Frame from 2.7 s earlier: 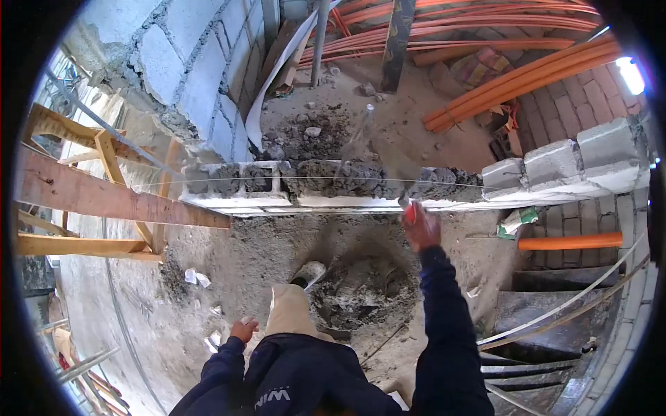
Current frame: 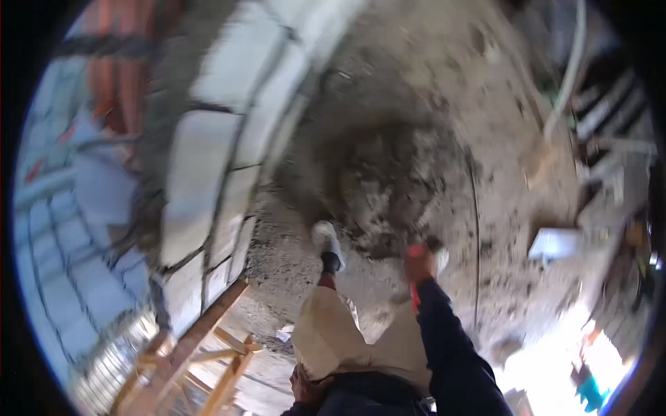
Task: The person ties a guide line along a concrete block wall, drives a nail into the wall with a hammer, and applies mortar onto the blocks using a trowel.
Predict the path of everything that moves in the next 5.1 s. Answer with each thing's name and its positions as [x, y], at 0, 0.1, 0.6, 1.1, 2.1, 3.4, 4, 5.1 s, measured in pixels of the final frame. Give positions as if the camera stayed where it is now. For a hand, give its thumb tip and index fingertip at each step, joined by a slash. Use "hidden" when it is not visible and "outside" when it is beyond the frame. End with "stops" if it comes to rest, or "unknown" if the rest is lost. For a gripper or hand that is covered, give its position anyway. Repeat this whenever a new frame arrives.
trowel with red handle: [414, 250] [423, 254] [183, 302] [131, 289] [450, 228] [398, 233] [409, 284] [140, 324]
left hand: [333, 381]/[300, 365] [335, 382]/[301, 368] [309, 387]/[293, 373] [296, 380]/[287, 370] [334, 378]/[301, 361] unknown
right hand: [404, 252]/[414, 246] [413, 263]/[423, 254] [204, 333]/[204, 310] [134, 288]/[127, 281] [443, 252]/[454, 240] [390, 233]/[393, 234] [401, 306]/[411, 288] [154, 337]/[146, 325]

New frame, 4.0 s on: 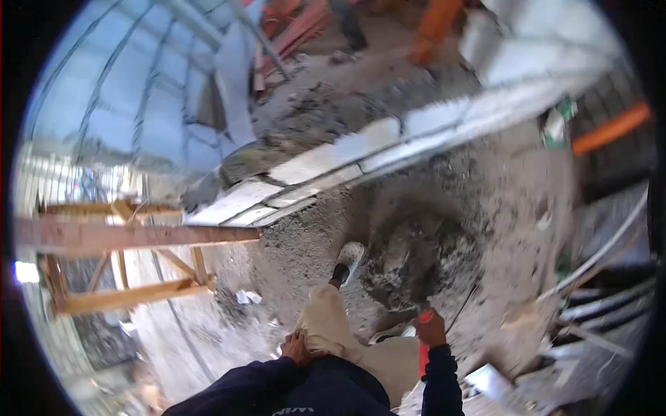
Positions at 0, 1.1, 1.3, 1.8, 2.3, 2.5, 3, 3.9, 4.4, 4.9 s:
trowel with red handle: [425, 310] [212, 185] [227, 197] [431, 310] [429, 324] [407, 317] [406, 307] [396, 156] [385, 158] [443, 149]
left hand: [326, 353]/[302, 330] [293, 321]/[281, 311] [295, 322]/[281, 310] [327, 361]/[305, 340] [320, 375]/[298, 345] [331, 365]/[312, 341] [321, 363]/[306, 347] [300, 365]/[279, 344] [293, 359]/[276, 338] [291, 350]/[275, 329]
right hand: [412, 320]/[422, 313] [225, 207]/[223, 192] [237, 222]/[243, 208] [417, 323]/[426, 318] [421, 327]/[425, 330] [397, 318]/[402, 321] [397, 306]/[397, 308] [404, 173]/[409, 159] [383, 180]/[397, 176] [433, 156]/[446, 155]

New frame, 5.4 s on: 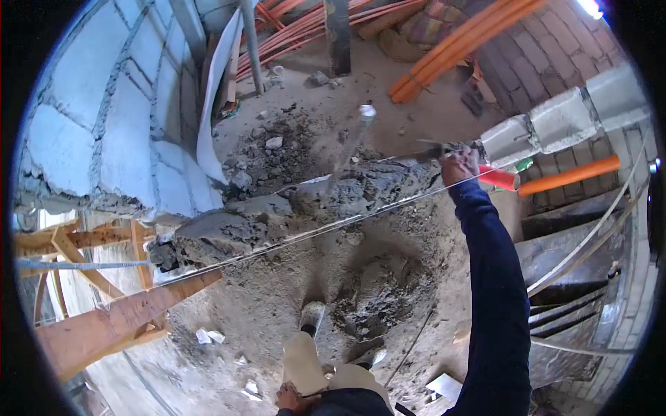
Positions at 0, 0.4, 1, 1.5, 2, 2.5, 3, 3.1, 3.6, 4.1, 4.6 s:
trowel with red handle: [463, 164] [379, 185] [396, 325] [377, 335] [380, 317] [403, 338] [399, 353] [376, 346] [177, 276] [216, 310] [261, 311]
left hand: [322, 400]/[288, 385] [322, 400]/[291, 385] [332, 412]/[307, 391] outside/[312, 394] [331, 412]/[311, 390] [336, 415]/[312, 398] [341, 413]/[312, 398] [337, 413]/[307, 398] [319, 408]/[295, 395] [314, 407]/[291, 393] [321, 408]/[296, 393]
right hand: [448, 157]/[448, 158] [392, 193]/[386, 183] [388, 326]/[391, 325] [371, 342]/[372, 338] [373, 319]/[375, 322] [396, 340]/[399, 341] [396, 367]/[402, 359] [376, 360]/[382, 350] [193, 293]/[188, 275] [232, 337]/[231, 320] [281, 335]/[287, 320]

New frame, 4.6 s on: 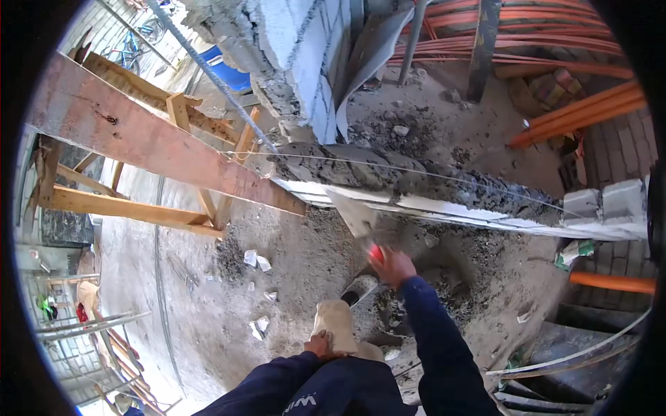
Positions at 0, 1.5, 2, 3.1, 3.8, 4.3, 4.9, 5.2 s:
trowel with red handle: [366, 237] [444, 348] [435, 351] [448, 256] [427, 232] [313, 161] [327, 213] [302, 205]
small concrete chip: hidden hidden [305, 181] hidden [294, 216] [275, 261] [258, 304] [252, 321]
left hand: [345, 356]/[329, 334] [337, 369]/[330, 349] [314, 183]/[307, 174] [311, 194]/[296, 187] [304, 215]/[298, 214] [284, 363]/[277, 360] [278, 344]/[272, 340] [255, 323]/[253, 316]
right hand: [373, 264]/[381, 255] [434, 352]/[438, 352] [423, 354]/[430, 352] [440, 276]/[445, 275] [431, 253]/[437, 246] [321, 178]/[322, 162] [320, 200]/[324, 209] [292, 192]/[302, 210]

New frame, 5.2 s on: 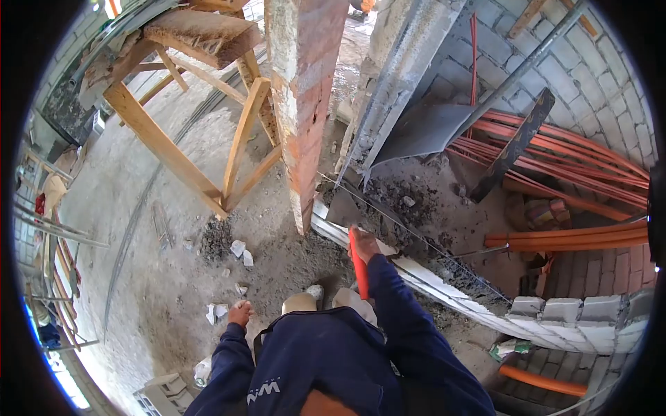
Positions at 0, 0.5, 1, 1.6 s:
trowel with red handle: [353, 237] [345, 239] [402, 309] [476, 352]
small concrete chip: [247, 306] [252, 302] [257, 299] [497, 169]
left hand: [250, 308]/[249, 302] [254, 335]/[254, 331] [257, 299]/[257, 302] [517, 176]/[518, 147]
right hand: [352, 225]/[349, 239] [345, 259]/[350, 249] [395, 325]/[403, 322] [465, 354]/[468, 360]

